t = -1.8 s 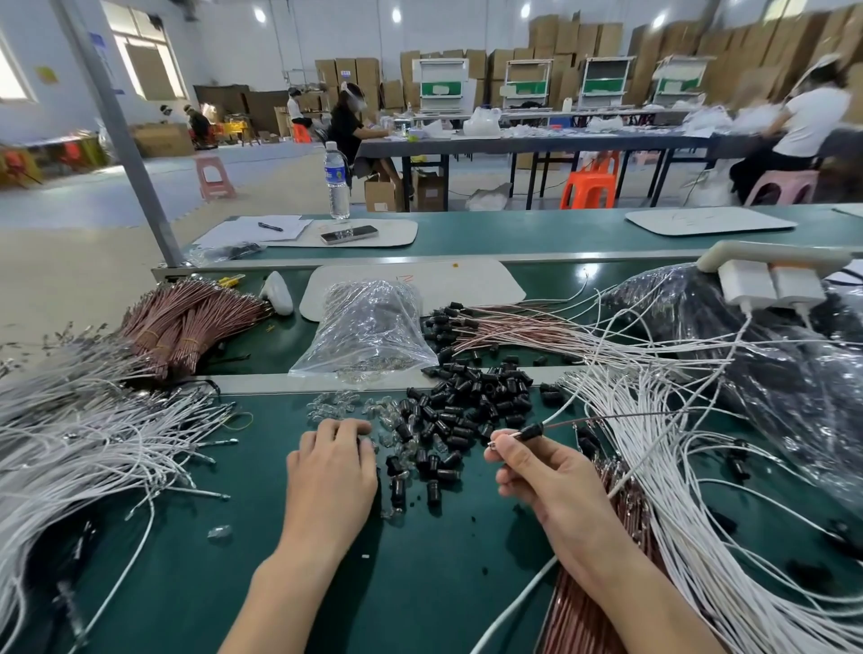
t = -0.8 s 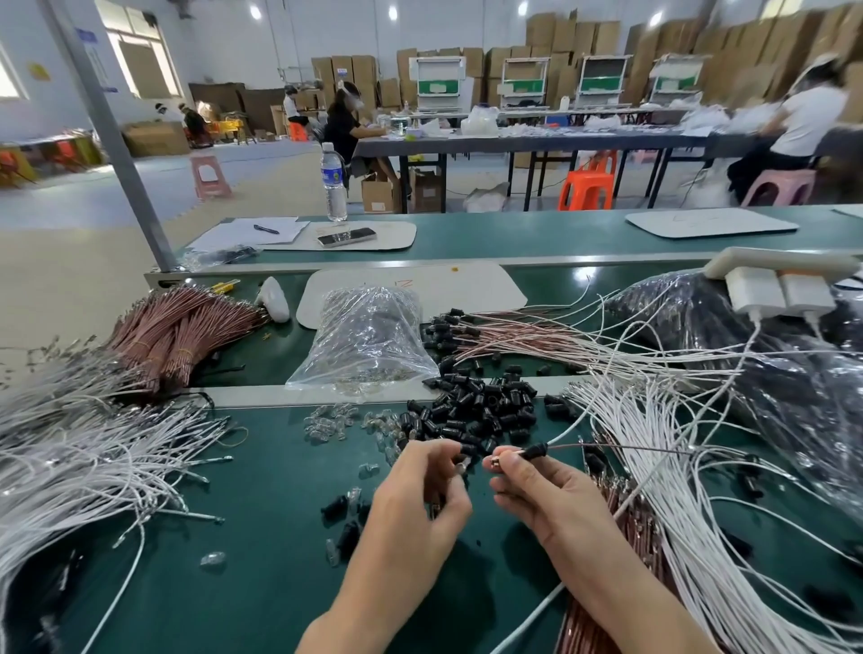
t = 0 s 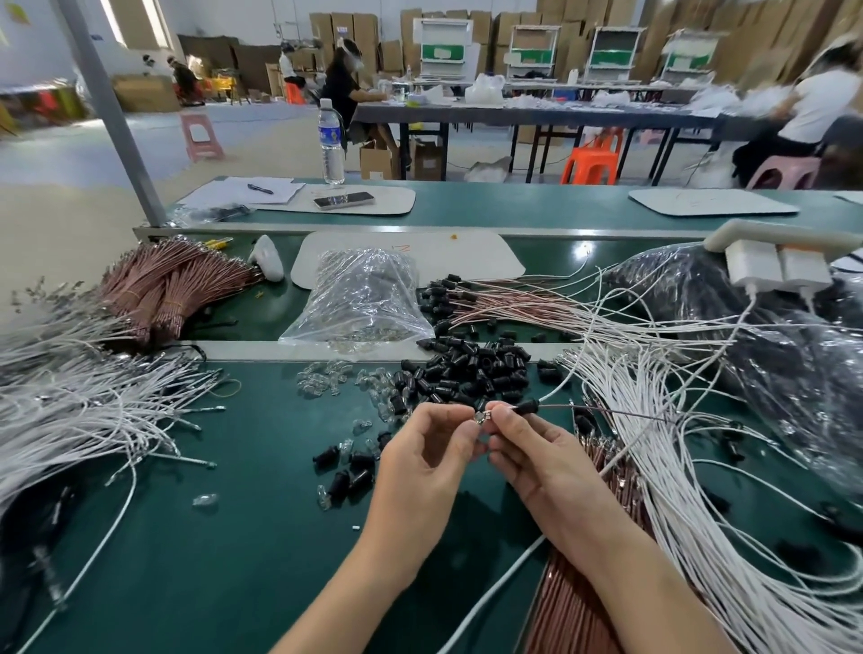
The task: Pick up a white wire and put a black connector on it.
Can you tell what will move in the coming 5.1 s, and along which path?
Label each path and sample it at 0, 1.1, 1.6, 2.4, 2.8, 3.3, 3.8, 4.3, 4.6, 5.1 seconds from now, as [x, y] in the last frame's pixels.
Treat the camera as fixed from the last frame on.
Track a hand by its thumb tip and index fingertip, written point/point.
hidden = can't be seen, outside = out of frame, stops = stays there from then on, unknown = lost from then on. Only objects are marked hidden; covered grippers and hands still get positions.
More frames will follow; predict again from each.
black connector: [526, 407] [521, 407] [520, 410] [513, 414] [508, 406] [483, 409] [471, 418] [469, 419] [452, 421] [440, 426]
brown wire: [585, 407] [581, 402] [579, 403] [573, 411] [564, 402] [553, 395] [553, 418] [563, 417] [558, 418] [545, 419]
white wire: [576, 359] [572, 342] [573, 343] [563, 345] [554, 338] [547, 338] [548, 345] [578, 357] [578, 372] [579, 383]
small clear plastic insert: [480, 417] [480, 419] [478, 422] [474, 425] [470, 420] [461, 418] hidden hidden hidden hidden
left hand: [474, 428]/[475, 420] [469, 425]/[475, 417] [471, 428]/[476, 416] [472, 438]/[478, 421] [473, 433]/[469, 422] [461, 430]/[462, 423] [449, 435]/[459, 415] [468, 428]/[458, 400] [474, 418]/[450, 419] [455, 412]/[435, 456]
right hand: [497, 412]/[477, 412] [496, 413]/[476, 415] [493, 418]/[472, 416] [485, 422]/[462, 422] [490, 411]/[463, 407] [498, 404]/[476, 408] [484, 411]/[464, 419] [488, 415]/[484, 403] [477, 424]/[472, 417] [485, 427]/[473, 426]

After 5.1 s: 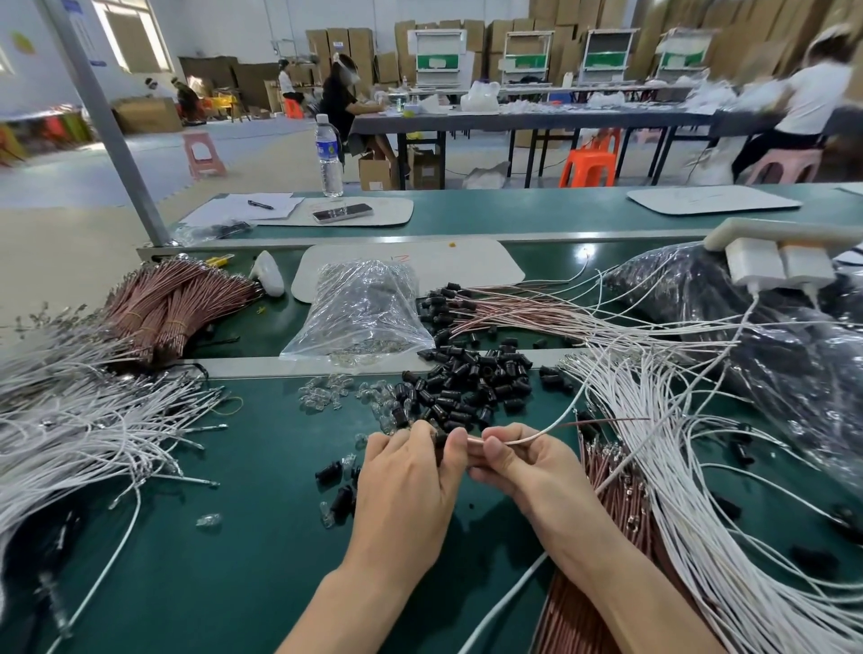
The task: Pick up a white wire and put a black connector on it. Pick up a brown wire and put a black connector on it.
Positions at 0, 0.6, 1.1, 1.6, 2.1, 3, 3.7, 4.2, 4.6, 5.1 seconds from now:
black connector: [441, 440] [389, 403] [431, 250] hidden hidden hidden hidden hidden hidden hidden
brown wire: [546, 429] [493, 408] [545, 237] hidden hidden hidden hidden hidden hidden hidden
white wire: [580, 391] [589, 404] [638, 221] hidden hidden hidden hidden hidden hidden hidden
brown wire: hidden hidden hidden hidden hidden [419, 395] [388, 396] [386, 398] [388, 399] [397, 401]
left hand: [454, 426]/[437, 470] [398, 402]/[408, 405] [450, 258]/[443, 248] [532, 440]/[500, 463] [579, 481]/[567, 482] [363, 390]/[368, 376] [354, 395]/[357, 385] [355, 395]/[356, 385] [355, 395]/[357, 386] [375, 396]/[382, 395]
right hand: [486, 439]/[474, 438] [532, 412]/[513, 398] [621, 215]/[595, 223] [581, 345]/[564, 339] [590, 366]/[575, 354] [526, 399]/[515, 378] [510, 417]/[499, 392] [507, 424]/[491, 401] [503, 426]/[488, 404] [500, 428]/[487, 402]

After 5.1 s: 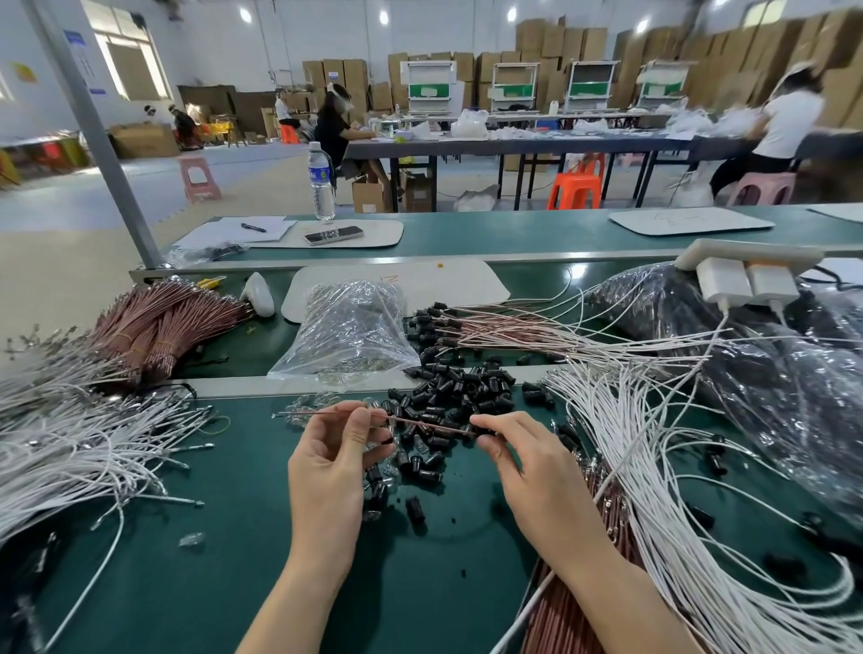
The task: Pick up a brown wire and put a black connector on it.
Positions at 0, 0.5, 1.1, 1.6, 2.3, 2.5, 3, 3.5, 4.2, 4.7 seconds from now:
brown wire: [380, 417] [387, 420] [374, 418] [377, 418] [354, 435] [378, 429] [461, 439] [562, 437] hidden hidden
black connector: [480, 430] [489, 426] [481, 426] [479, 428] [454, 438] [465, 434] [448, 438] [459, 420] [683, 366] [701, 380]
left hand: [359, 411]/[367, 411] [360, 411]/[362, 411] [345, 407]/[367, 418] [349, 404]/[368, 421] [433, 439]/[438, 431] [398, 423]/[407, 430] [423, 434]/[433, 440] [419, 426]/[434, 434] [588, 420]/[592, 439] [550, 316]/[562, 340]
right hand: [481, 442]/[468, 416] [486, 443]/[476, 416] [477, 443]/[469, 416] [477, 445]/[465, 419] [458, 452]/[446, 424] [469, 444]/[460, 419] [463, 448]/[452, 426] [486, 424]/[477, 399] [686, 381]/[679, 354] [703, 397]/[692, 368]

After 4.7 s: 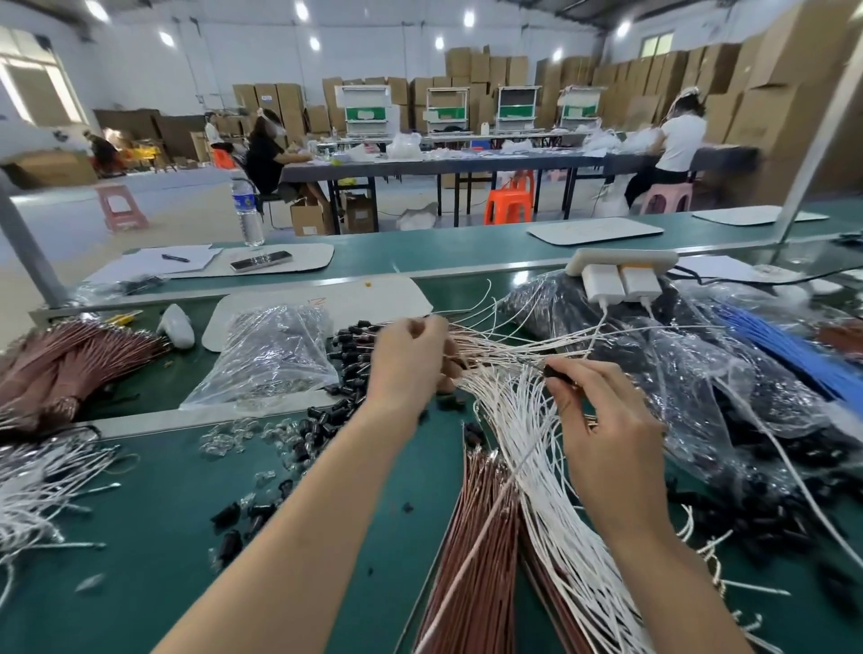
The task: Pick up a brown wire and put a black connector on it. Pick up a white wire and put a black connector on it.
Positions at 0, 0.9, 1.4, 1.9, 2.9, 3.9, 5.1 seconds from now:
brown wire: hidden hidden [508, 462] [507, 462] [505, 465] [497, 463] [466, 471]
black connector: [553, 371] [492, 413] [428, 439] [420, 444] [416, 451] [407, 459] [384, 480]
white wire: [488, 371] [278, 467] [211, 487] [220, 493] [221, 495] [225, 496] [242, 496]
left hand: [437, 327]/[448, 347] [389, 472]/[393, 451] [309, 459]/[327, 438] [318, 462]/[332, 443] [316, 460]/[331, 443] [324, 457]/[337, 446] [372, 484]/[377, 469]
right hand: [553, 386]/[548, 361] [489, 424]/[483, 401] [425, 450]/[416, 433] [416, 458]/[409, 436] [413, 460]/[405, 443] [403, 472]/[397, 454] [389, 490]/[374, 461]

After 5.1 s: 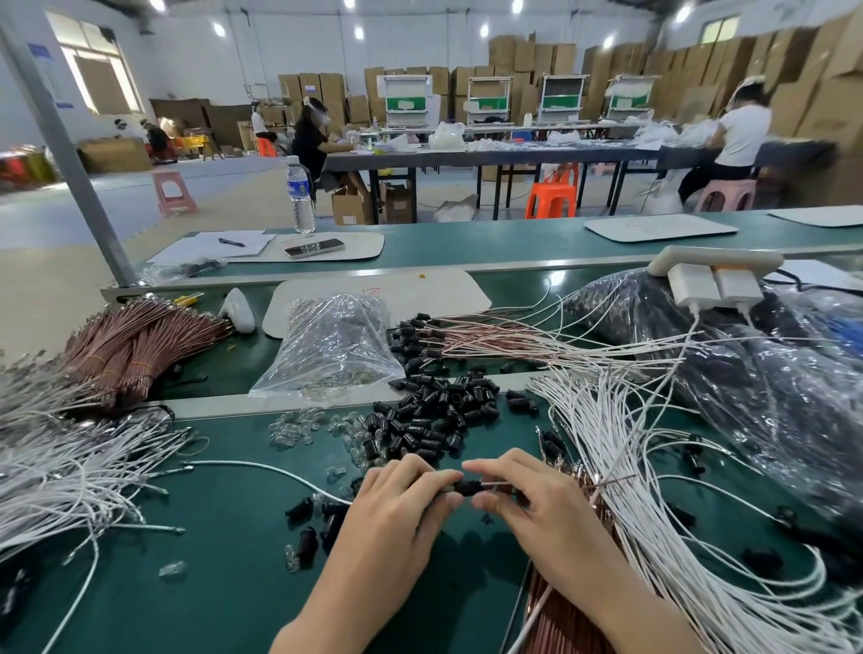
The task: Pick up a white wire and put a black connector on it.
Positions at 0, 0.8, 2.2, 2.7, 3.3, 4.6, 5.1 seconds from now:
brown wire: [560, 485] [468, 421] [570, 454] [571, 450] [573, 448] [564, 435] [576, 443]
black connector: [468, 487] [367, 427] [475, 457] [481, 457] [478, 459] [493, 455] [498, 456]
white wire: [324, 492] [386, 423] [644, 470] [644, 459] [638, 449] [630, 431] [632, 435]
left hand: [458, 491]/[458, 474] [349, 442]/[352, 415] [449, 470]/[451, 453] [437, 465]/[453, 462] [441, 467]/[456, 468] [444, 465]/[464, 466] [461, 481]/[471, 492]
right hand: [473, 498]/[458, 465] [562, 421]/[547, 419] [505, 438]/[485, 426] [506, 439]/[491, 422] [492, 448]/[481, 429] [468, 464]/[472, 444] [473, 466]/[478, 456]

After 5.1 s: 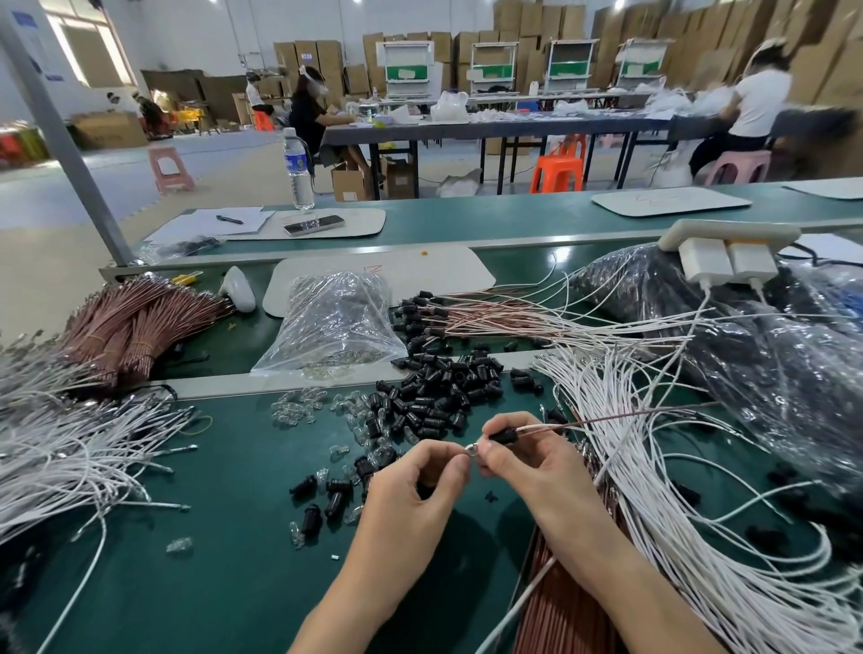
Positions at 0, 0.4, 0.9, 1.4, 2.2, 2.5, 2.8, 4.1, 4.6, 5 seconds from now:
brown wire: [583, 422] [579, 423] [569, 412] [567, 406] [563, 404] [564, 405] [565, 405] [579, 409] [593, 401] [578, 401]
black connector: [503, 436] [502, 437] [495, 436] [493, 436] [492, 436] [493, 435] [493, 434] [511, 427] [532, 415] [519, 419]
white wire: [641, 414] [640, 416] [621, 425] [618, 425] [614, 428] [615, 429] [616, 430] [639, 397] [663, 389] [643, 387]
small clear plastic insert: hidden hidden hidden hidden hidden hidden hidden hidden [381, 399] [474, 433]
left hand: [466, 460]/[475, 471] [466, 457]/[477, 466] [459, 450]/[470, 469] [460, 453]/[467, 476] [459, 452]/[468, 468] [457, 454]/[468, 465] [457, 456]/[468, 464] [354, 432]/[359, 412] [382, 404]/[380, 407] [465, 446]/[470, 426]
right hand: [477, 445]/[482, 435] [477, 447]/[481, 436] [477, 449]/[478, 410] [472, 451]/[472, 417] [472, 449]/[471, 421] [471, 449]/[472, 421] [472, 448]/[471, 421] [481, 434]/[472, 433] [508, 426]/[487, 423] [493, 430]/[477, 428]

